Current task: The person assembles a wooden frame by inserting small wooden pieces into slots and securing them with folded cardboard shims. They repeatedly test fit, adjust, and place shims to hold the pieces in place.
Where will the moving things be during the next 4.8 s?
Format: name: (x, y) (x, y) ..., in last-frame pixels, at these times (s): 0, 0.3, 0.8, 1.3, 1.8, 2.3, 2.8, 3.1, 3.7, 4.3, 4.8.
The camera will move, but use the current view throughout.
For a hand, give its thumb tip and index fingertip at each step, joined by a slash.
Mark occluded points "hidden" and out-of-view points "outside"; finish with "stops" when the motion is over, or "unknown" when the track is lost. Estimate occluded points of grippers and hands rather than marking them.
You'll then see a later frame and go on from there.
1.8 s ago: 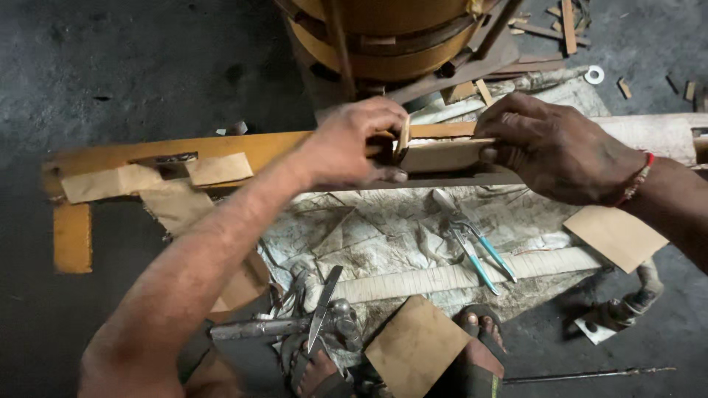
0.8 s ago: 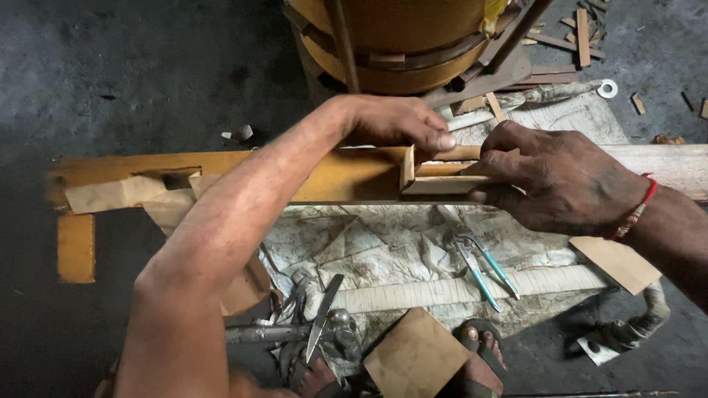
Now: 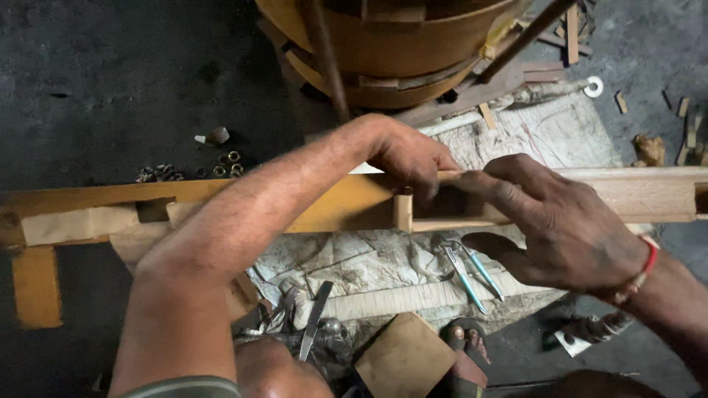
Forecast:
folded cardboard shim with flaps: (434, 221) (421, 211) (410, 219) (404, 220) (428, 236) (403, 208) (409, 212) (428, 239) (420, 249) (416, 235) (410, 227)
left hand: (423, 204)/(446, 205) (435, 200)/(450, 203) (422, 204)/(435, 214) (416, 203)/(431, 208) (414, 209)/(439, 206) (428, 210)/(434, 205) (419, 197)/(425, 203) (413, 206)/(423, 210) (415, 214)/(428, 214) (406, 209)/(421, 216) (404, 207)/(419, 210)
right hand: (477, 248)/(460, 177) (463, 222)/(460, 207) (458, 226)/(444, 204) (437, 233)/(440, 217) (431, 250)/(446, 237) (438, 208)/(475, 197) (437, 217)/(482, 188) (436, 253)/(460, 242) (410, 261)/(440, 270) (410, 248)/(420, 245) (410, 243)/(416, 236)

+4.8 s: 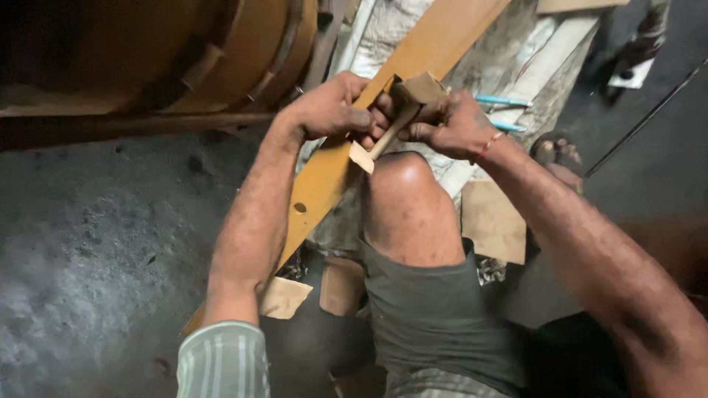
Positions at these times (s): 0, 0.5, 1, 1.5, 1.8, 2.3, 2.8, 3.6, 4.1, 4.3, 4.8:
folded cardboard shim with flaps: (395, 128) (390, 125) (400, 113) (393, 120) (400, 112) (401, 118) (398, 125) (389, 129) (377, 136) (379, 134) (388, 126)
left hand: (373, 121)/(385, 112) (371, 116)/(381, 115) (375, 108)/(386, 104) (375, 111)/(384, 109) (380, 112)/(387, 111) (384, 111)/(390, 110) (407, 69)/(410, 104) (414, 63)/(405, 100) (387, 102)/(380, 113) (369, 112)/(386, 101) (389, 115)/(386, 114)
right hand: (410, 136)/(410, 127) (408, 124)/(408, 119) (423, 99)/(411, 114) (422, 100)/(421, 103) (415, 75)/(427, 78) (425, 62)/(439, 89) (428, 60)/(444, 95) (410, 79)/(417, 77) (375, 131)/(395, 82) (380, 132)/(399, 81) (382, 147)/(405, 92)

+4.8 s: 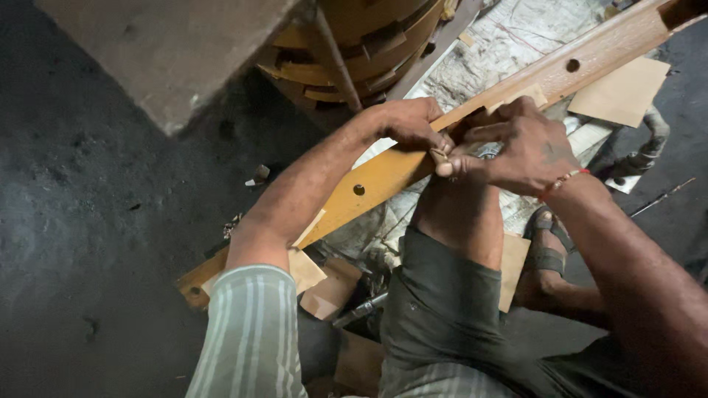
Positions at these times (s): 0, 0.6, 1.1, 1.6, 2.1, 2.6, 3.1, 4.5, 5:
folded cardboard shim with flaps: (445, 157) (447, 157) (429, 170) (404, 183) (441, 149) (397, 181) (438, 152) (491, 237) (502, 233)
left hand: (446, 149)/(438, 147) (450, 153)/(432, 145) (436, 162)/(436, 158) (429, 169)/(426, 161) (426, 153)/(437, 139) (412, 171)/(418, 152) (417, 158)/(433, 137) (517, 217)/(482, 155) (512, 290)/(486, 248)
right hand: (448, 172)/(472, 135) (458, 152)/(492, 140) (452, 156)/(470, 135) (429, 166)/(463, 139) (450, 159)/(478, 133) (439, 165)/(471, 143) (470, 146)/(488, 121) (529, 213)/(499, 190) (520, 204)/(509, 191)

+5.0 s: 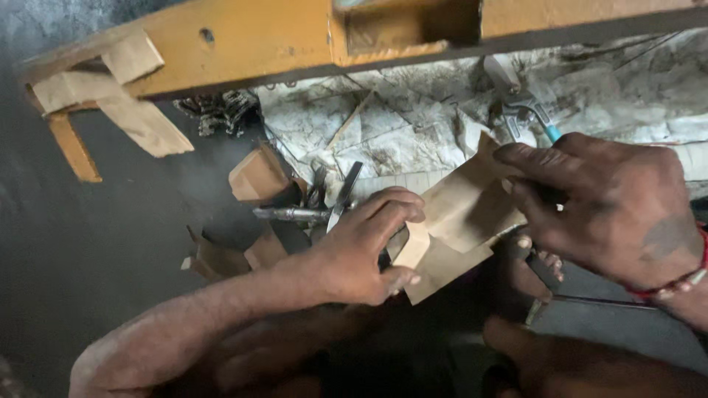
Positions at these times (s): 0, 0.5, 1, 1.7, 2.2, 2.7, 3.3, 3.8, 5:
folded cardboard shim with flaps: (459, 212) (474, 280) (461, 311) (524, 318) (560, 262) (555, 293) (548, 244) (572, 219) (566, 222)
left hand: (418, 286)/(425, 218) (421, 280)/(438, 271) (442, 214)/(435, 224) (484, 215)/(480, 245) (497, 178)/(496, 205) (560, 204)/(545, 196) (530, 254)/(543, 224) (539, 214)/(541, 179) (541, 198)/(546, 197)
right hand: (518, 186)/(515, 159) (514, 234)/(498, 215) (576, 308)/(500, 253) (616, 325)/(565, 300) (643, 256)/(596, 233) (565, 299)/(540, 279) (548, 259)/(574, 259) (580, 243)/(621, 194) (548, 226)/(568, 204)

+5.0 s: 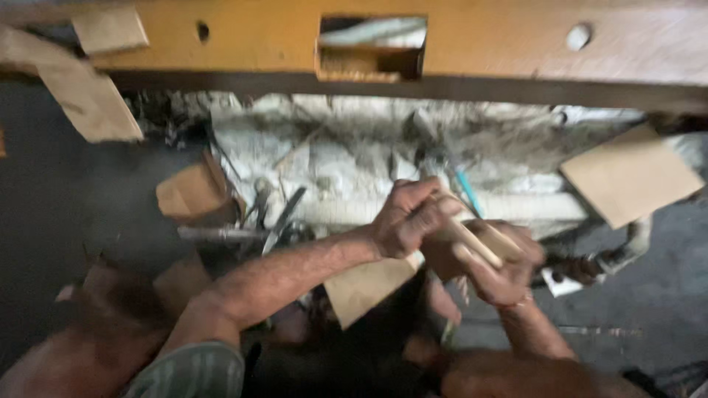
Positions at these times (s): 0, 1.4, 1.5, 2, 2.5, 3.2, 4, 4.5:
folded cardboard shim with flaps: (470, 241) (377, 83) (370, 94) (381, 96) (368, 91) (364, 100) (365, 90) (356, 103)
left hand: (453, 217)/(456, 221) (352, 93)/(334, 29) (355, 81)/(341, 15) (360, 27)/(346, 12) (337, 45)/(325, 33) (327, 50)/(335, 6) (333, 36)/outside (306, 108)/(314, 42)
right hand: (457, 247)/(471, 230) (415, 97)/outside (419, 96)/(451, 3) (439, 68)/outside (416, 73)/outside (434, 126)/(409, 25) (506, 157)/(521, 57) (460, 69)/(452, 15)

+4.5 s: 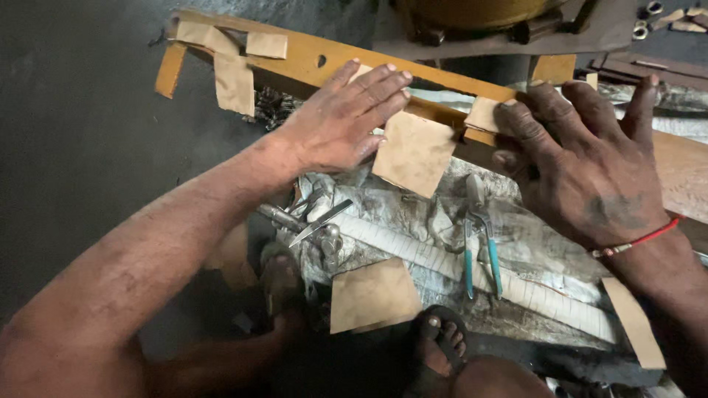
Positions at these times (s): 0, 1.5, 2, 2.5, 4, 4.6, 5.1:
square slit cardboard sheet: (635, 321) (635, 321) (686, 316) (655, 374) (556, 347) (565, 347) (569, 362)
right hand: (515, 153)/(517, 109) (671, 330)/(700, 331) (679, 325)/outside outside/(705, 360) (556, 384)/(577, 372) (588, 376)/(593, 367) (574, 383)/(587, 372)

